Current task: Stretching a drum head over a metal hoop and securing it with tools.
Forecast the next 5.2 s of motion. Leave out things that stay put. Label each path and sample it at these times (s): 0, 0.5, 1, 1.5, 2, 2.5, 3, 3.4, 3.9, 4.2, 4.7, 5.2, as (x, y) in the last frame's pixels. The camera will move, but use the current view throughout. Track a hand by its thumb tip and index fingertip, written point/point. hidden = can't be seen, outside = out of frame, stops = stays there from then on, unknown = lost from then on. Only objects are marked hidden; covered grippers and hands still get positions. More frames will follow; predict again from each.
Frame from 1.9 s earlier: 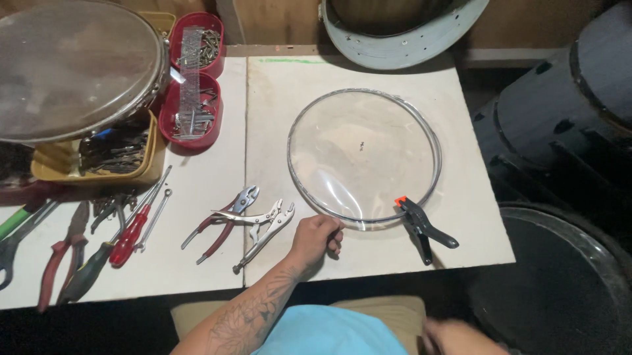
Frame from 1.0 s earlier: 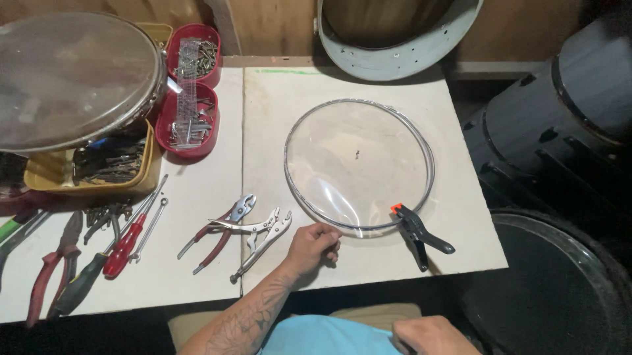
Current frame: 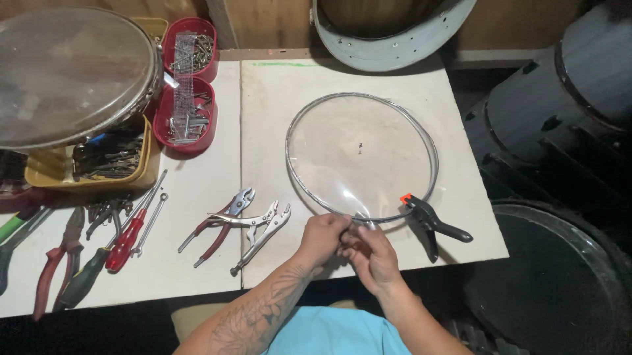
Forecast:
clear drum head with metal hoop: (361, 158) (365, 163) (368, 166) (364, 166) (366, 165) (366, 160) (364, 160) (364, 162) (369, 164) stops
left hand: (350, 217)/(349, 232) (347, 224)/(340, 216) (351, 222)/(344, 224) (342, 219)/(340, 228) (341, 223)/(343, 232) (338, 220)/(340, 234) (338, 220)/(338, 236) (344, 226)/(342, 234) (342, 223)/(340, 229) (340, 227)/(337, 222) (351, 217)/(345, 215) (358, 222)/(354, 226)
right hand: (360, 228)/(346, 224) (348, 228)/(359, 226) (359, 220)/(361, 225) (351, 222)/(351, 230) (349, 219)/(347, 234) (352, 225)/(341, 235) (349, 225)/(343, 232) (351, 227)/(345, 236) (352, 228)/(344, 236) (351, 235)/(351, 229) (358, 223)/(362, 224) (365, 220)/(370, 224)

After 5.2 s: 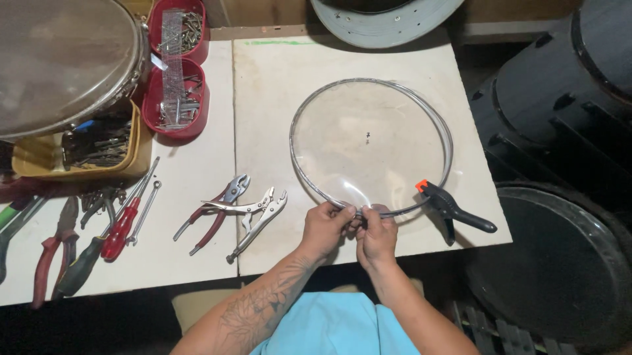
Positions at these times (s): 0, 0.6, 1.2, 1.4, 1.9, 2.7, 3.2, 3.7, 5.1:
silver locking pliers: (256, 215) (256, 215) (256, 215) (256, 215) (262, 220) (325, 241) (337, 237) stops
left hand: (355, 208)/(352, 211) (341, 201)/(340, 208) (351, 205)/(341, 213) (289, 260)/(276, 199) (249, 224)/(254, 202) (317, 281)/(335, 253) (327, 275)/(351, 231) (330, 275)/(353, 227) (331, 274)/(356, 237)
right hand: (363, 205)/(368, 209) (354, 207)/(359, 210) (357, 203)/(357, 214) (355, 202)/(356, 211) (359, 198)/(358, 209) (356, 198)/(357, 211) (356, 197)/(355, 208) (356, 198)/(355, 209) (355, 201)/(358, 213)

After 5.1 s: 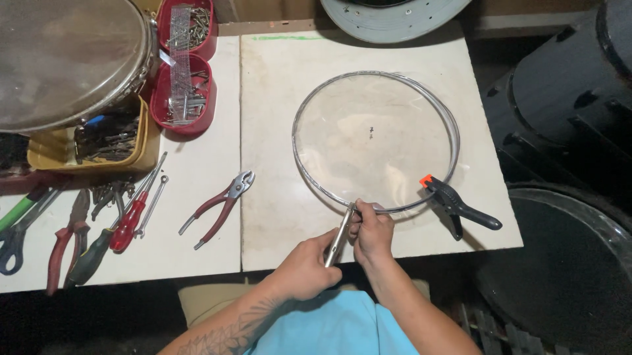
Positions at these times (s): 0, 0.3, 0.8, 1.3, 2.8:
left hand: (330, 273)/(357, 236) (333, 272)/(351, 248) (325, 271)/(344, 251) (327, 274)/(350, 230) (329, 276)/(350, 229)

